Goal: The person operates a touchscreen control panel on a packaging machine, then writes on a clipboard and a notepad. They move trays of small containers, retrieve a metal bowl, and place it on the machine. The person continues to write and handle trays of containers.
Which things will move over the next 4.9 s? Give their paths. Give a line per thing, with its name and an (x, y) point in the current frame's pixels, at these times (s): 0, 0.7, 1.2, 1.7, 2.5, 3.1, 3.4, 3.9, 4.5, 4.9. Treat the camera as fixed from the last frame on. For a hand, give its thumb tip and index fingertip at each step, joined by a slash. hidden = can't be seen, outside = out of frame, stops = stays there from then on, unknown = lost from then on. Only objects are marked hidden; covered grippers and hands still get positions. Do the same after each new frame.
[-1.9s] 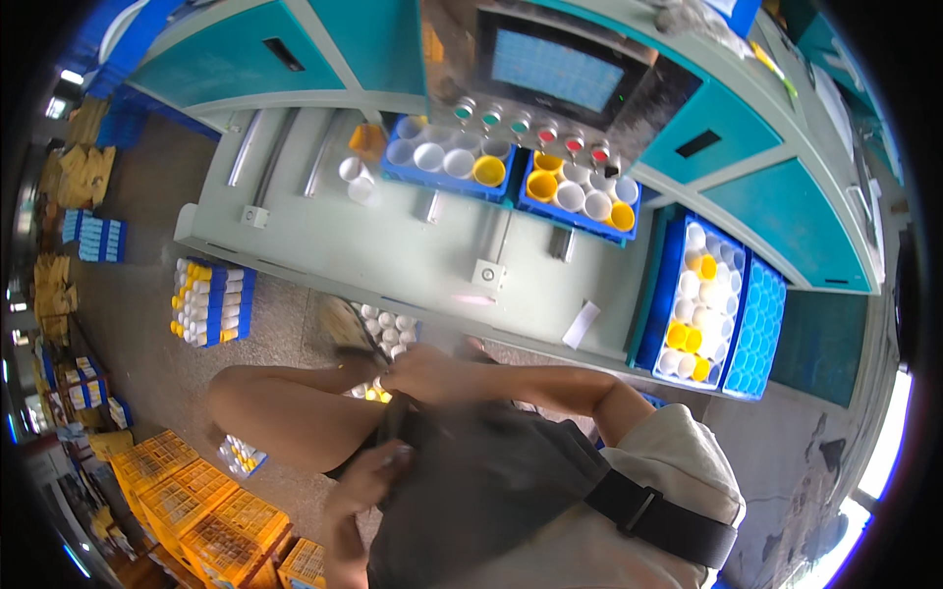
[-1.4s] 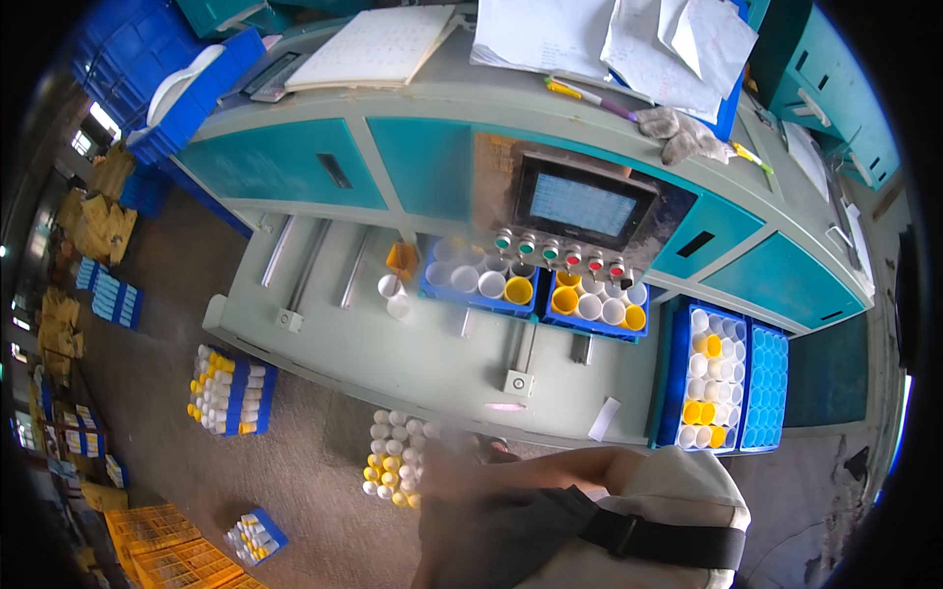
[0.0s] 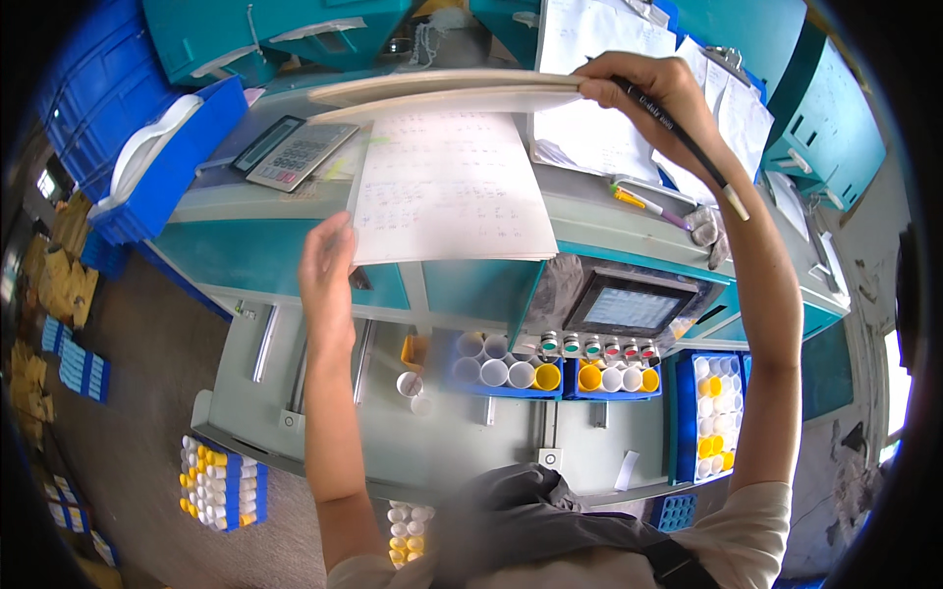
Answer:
black pen: (678, 135) (703, 98) (704, 65) (715, 56) (705, 67) (637, 144) (645, 350) hidden hidden hidden
ring-bound notepad: (449, 162) (450, 154) (455, 150) (457, 148) (466, 145) (461, 166) (464, 220) stops
left hand: (346, 228)/(345, 215) (375, 171)/(360, 144) (355, 163)/(359, 155) (365, 181)/(353, 140) (373, 191)/(373, 177) (371, 200)/(374, 181) (289, 227)/(293, 213) (462, 495)/(460, 489) (620, 555)/(617, 551) (639, 566)/(633, 562)
right hand: (586, 90)/(579, 86) (605, 63)/(607, 58) (584, 30)/(584, 35) (593, 41)/(591, 40) outside (600, 105)/(590, 96) (635, 358)/(622, 326) unknown

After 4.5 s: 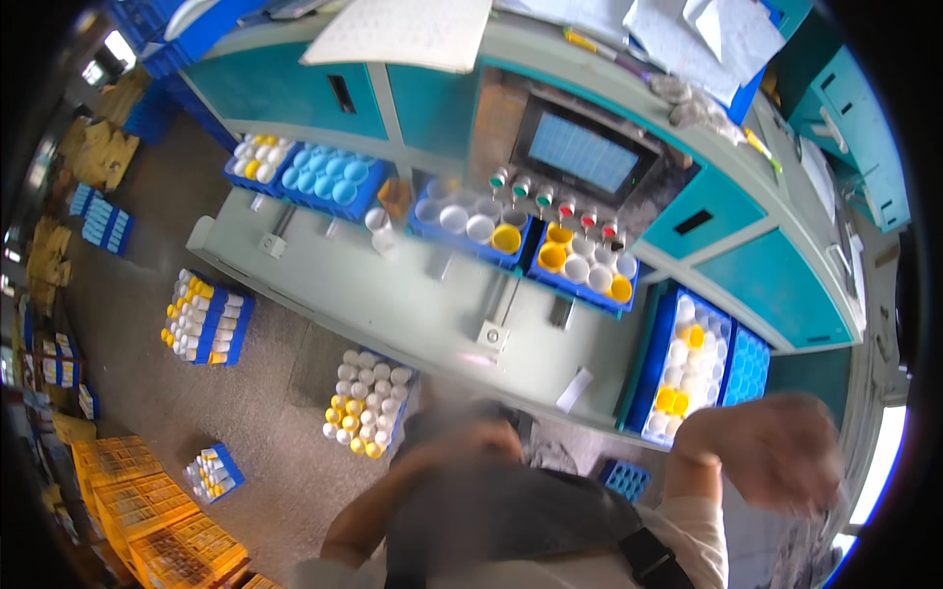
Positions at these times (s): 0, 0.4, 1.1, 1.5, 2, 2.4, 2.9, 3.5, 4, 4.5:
left hand: (511, 453)/(512, 449) (533, 485)/(530, 480) (365, 504)/(366, 501) (368, 487)/(370, 483) (378, 307)/(379, 307) (320, 285)/(303, 279) (309, 270)/(289, 262) (310, 270)/(291, 262) unknown
right hand: (778, 475)/(780, 467) (581, 500)/(564, 491) (465, 529)/(448, 520) (468, 542)/(455, 533) (436, 432)/(431, 432) (350, 236)/(344, 220) (344, 243)/(337, 224) (331, 228)/(332, 224) (336, 230)/(334, 221) (352, 233)/(351, 232)

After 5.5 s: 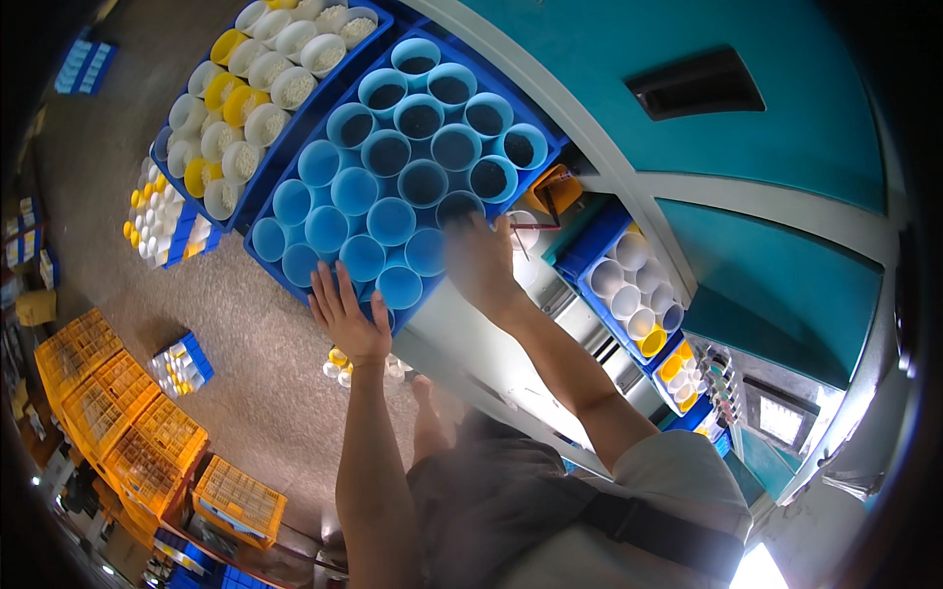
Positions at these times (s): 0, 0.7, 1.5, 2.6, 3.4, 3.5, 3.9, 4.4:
left hand: (378, 290)/(340, 261) (381, 281)/(340, 254) (370, 504)/(375, 506) (173, 437)/(176, 440) (82, 189)/(83, 190) (87, 165)/(89, 168) outside unknown
right hand: (455, 244)/(456, 235) (501, 400)/(493, 375) (336, 470)/(318, 455) (108, 319)/(107, 306) (81, 92)/(88, 84) (93, 58)/(100, 51) unknown

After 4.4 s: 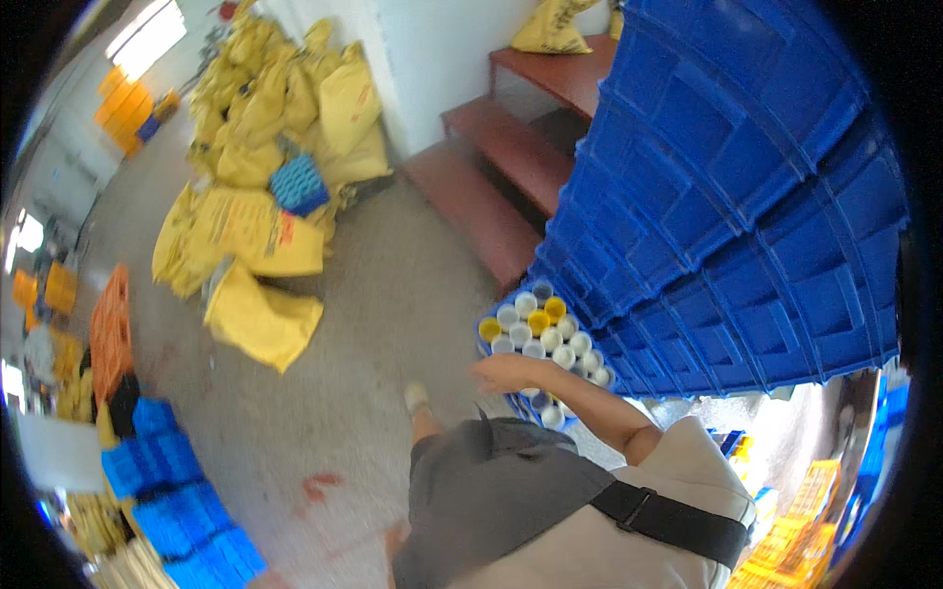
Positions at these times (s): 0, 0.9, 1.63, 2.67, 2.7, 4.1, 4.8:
metal bowl: hidden (740, 74) (740, 74) (642, 33) (641, 33) (448, 209) (365, 275)
stack of light blue cups: hidden (731, 68) (731, 68) (733, 70) (735, 72) (350, 78) (302, 165)
left hand: (403, 517)/(400, 516) (372, 181)/(373, 180) (487, 78)/(486, 82) (620, 19)/(623, 27) (617, 18)/(620, 26) (452, 122)/(449, 132) (322, 214)/(321, 215)
right hand: (487, 390)/(479, 374) (511, 121)/(513, 125) (718, 74)/(718, 86) (713, 73)/(739, 89) (717, 75)/(743, 90) (360, 88)/(348, 84) (302, 173)/(307, 163)

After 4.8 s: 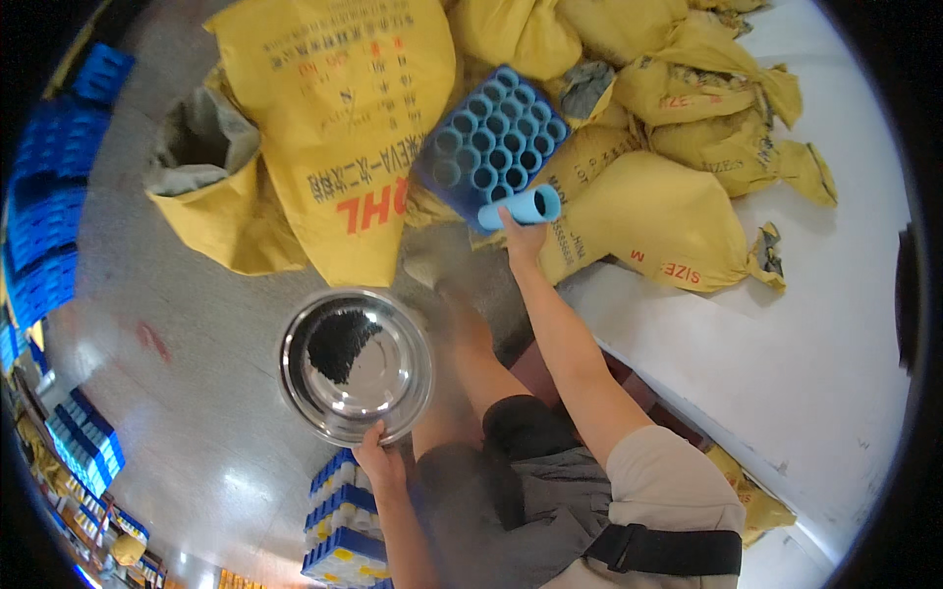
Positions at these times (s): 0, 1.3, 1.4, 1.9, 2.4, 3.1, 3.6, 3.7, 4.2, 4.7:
metal bowl: (355, 367) (194, 418) (177, 460) (165, 544) (193, 588) outside outside outside outside outside
left hand: (376, 423)/(375, 422) (208, 531)/(202, 519) (204, 556)/(193, 538) (189, 583)/(186, 580) outside outside outside outside outside outside
right hand: (503, 210)/(533, 202) (157, 486)/(116, 454) (163, 522)/(127, 502) (157, 586)/(160, 586) outside outside outside outside outside outside

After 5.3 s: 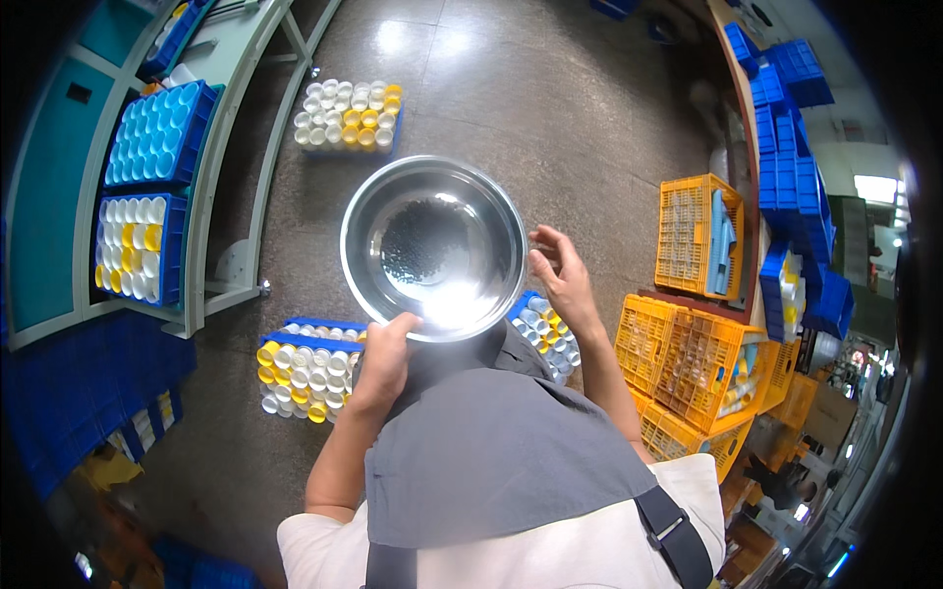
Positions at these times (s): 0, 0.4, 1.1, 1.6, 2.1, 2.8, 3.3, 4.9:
metal bowl: (433, 247) (485, 158) (657, 90) (688, 66) (686, 52) (685, 69) (569, 3) hidden
left hand: (416, 319)/(424, 308) (477, 201)/(483, 202) (491, 123)/(489, 129) outside (628, 41)/(624, 44) (617, 58)/(620, 62) (572, 45)/(571, 49) outside
right hand: (530, 251)/(537, 231) (562, 160)/(533, 178) (675, 113)/(668, 117) (699, 76)/(695, 80) (696, 60)/(697, 68) (691, 67)/(695, 72) (581, 3)/(582, 5) unknown

